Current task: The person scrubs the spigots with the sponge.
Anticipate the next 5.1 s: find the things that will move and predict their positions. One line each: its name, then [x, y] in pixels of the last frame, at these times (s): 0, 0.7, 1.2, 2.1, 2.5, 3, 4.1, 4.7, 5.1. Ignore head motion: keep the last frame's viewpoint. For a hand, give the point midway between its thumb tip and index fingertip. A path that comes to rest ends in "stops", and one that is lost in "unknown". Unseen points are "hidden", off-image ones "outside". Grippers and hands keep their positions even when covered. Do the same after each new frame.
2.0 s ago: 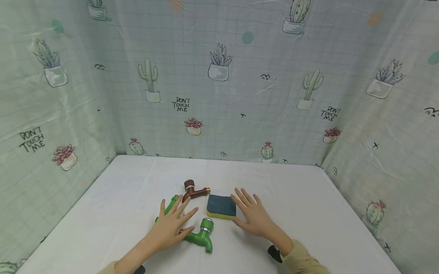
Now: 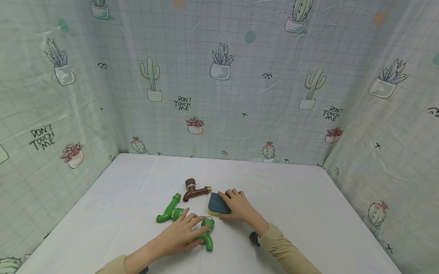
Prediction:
blue and yellow sponge: [221, 205] [235, 205] [251, 213] [253, 218] [250, 216] [240, 213] [233, 196] [236, 201] [237, 200]
green spigot: [205, 237] [204, 236] [205, 237] [211, 223] [213, 207] [219, 202] [224, 211] [222, 208] [220, 207]
left hand: [205, 236] [206, 236] [208, 239] [213, 225] [214, 206] [213, 193] stops
right hand: [217, 205] [233, 206] [248, 213] [250, 218] [246, 216] [234, 219] [225, 202] [230, 207] [230, 206]

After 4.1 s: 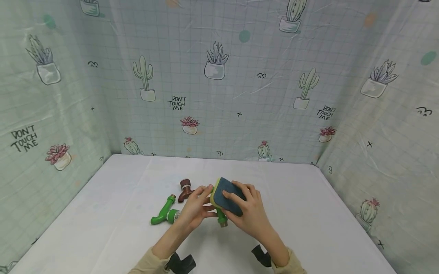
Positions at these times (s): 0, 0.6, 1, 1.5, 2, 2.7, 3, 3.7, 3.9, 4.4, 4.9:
blue and yellow sponge: [229, 197] [232, 202] [233, 201] [232, 199] [238, 196] [238, 206] [248, 204] [244, 200] [250, 200] [248, 200] [235, 205]
green spigot: [220, 212] [218, 209] [216, 208] [220, 214] [213, 200] [215, 202] [213, 200] [213, 201] [213, 199] [218, 201] [224, 221]
right hand: [221, 203] [226, 208] [226, 207] [224, 205] [231, 205] [233, 217] [242, 213] [238, 207] [245, 207] [243, 207] [231, 213]

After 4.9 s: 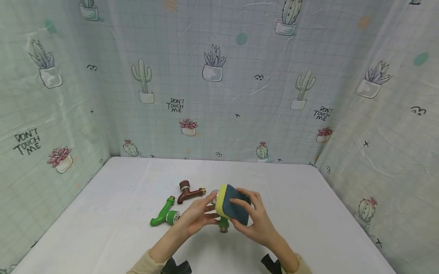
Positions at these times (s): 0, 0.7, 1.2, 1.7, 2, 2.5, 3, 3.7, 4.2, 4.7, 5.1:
blue and yellow sponge: [233, 204] [241, 199] [232, 208] [244, 197] [242, 200] [237, 206] [249, 199] [245, 195] [251, 199] [245, 197] [245, 199]
green spigot: [222, 220] [221, 205] [217, 203] [218, 200] [218, 201] [217, 202] [217, 199] [221, 205] [219, 204] [220, 202] [219, 200]
left hand: [215, 194] [211, 191] [206, 190] [204, 188] [205, 190] [205, 190] [202, 188] [209, 194] [206, 193] [205, 192] [204, 190]
right hand: [229, 212] [235, 204] [228, 212] [236, 205] [237, 210] [234, 216] [241, 208] [239, 201] [246, 203] [238, 203] [238, 208]

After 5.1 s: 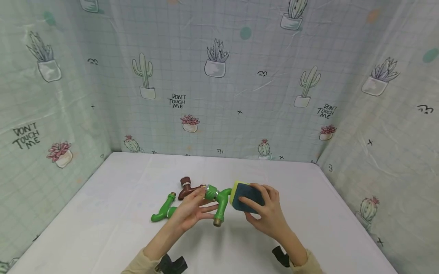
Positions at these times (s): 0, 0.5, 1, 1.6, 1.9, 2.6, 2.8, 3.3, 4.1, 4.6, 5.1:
blue and yellow sponge: [248, 198] [248, 205] [255, 191] [242, 202] [240, 206] [248, 204] [245, 204] [244, 201] [246, 202] [249, 211] [253, 208]
green spigot: [221, 198] [219, 194] [223, 202] [222, 200] [220, 211] [216, 203] [218, 207] [216, 205] [213, 201] [214, 198] [221, 201]
left hand: [206, 188] [202, 185] [210, 191] [212, 196] [216, 203] [210, 201] [216, 200] [211, 197] [208, 194] [208, 193] [214, 198]
right hand: [241, 207] [241, 213] [250, 195] [236, 207] [234, 213] [241, 209] [238, 210] [238, 208] [239, 210] [242, 221] [246, 217]

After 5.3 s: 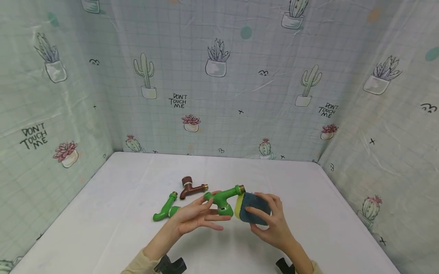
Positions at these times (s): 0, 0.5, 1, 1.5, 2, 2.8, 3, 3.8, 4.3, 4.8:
blue and yellow sponge: [253, 209] [252, 210] [251, 205] [245, 217] [248, 205] [253, 206] [248, 201] [239, 211] [240, 200] [239, 206]
green spigot: [222, 199] [223, 204] [217, 208] [211, 205] [214, 205] [213, 205] [212, 203] [216, 199] [218, 210] [214, 200]
left hand: [215, 196] [217, 197] [214, 196] [208, 193] [210, 194] [209, 194] [212, 196] [215, 198] [219, 210] [213, 196]
right hand: [247, 217] [247, 220] [246, 212] [240, 227] [242, 214] [245, 214] [242, 211] [232, 219] [234, 204] [233, 216]

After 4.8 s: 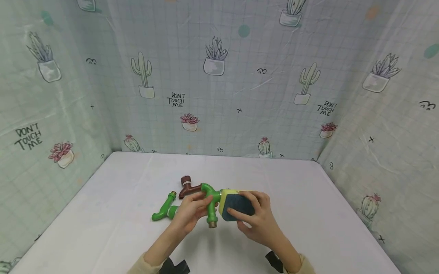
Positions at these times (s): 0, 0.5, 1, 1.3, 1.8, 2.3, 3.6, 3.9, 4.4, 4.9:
blue and yellow sponge: [237, 205] [242, 207] [244, 209] [244, 209] [245, 211] [242, 215] [244, 208] [247, 202] [240, 209] [236, 205]
green spigot: [213, 199] [216, 199] [218, 199] [221, 208] [216, 204] [215, 202] [215, 206] [217, 210] [215, 204] [220, 221]
left hand: [211, 196] [211, 197] [211, 189] [219, 206] [211, 193] [213, 194] [212, 197] [216, 202] [212, 197] [222, 207]
right hand: [232, 216] [235, 221] [239, 223] [239, 221] [238, 222] [235, 225] [238, 214] [242, 204] [235, 219] [230, 217]

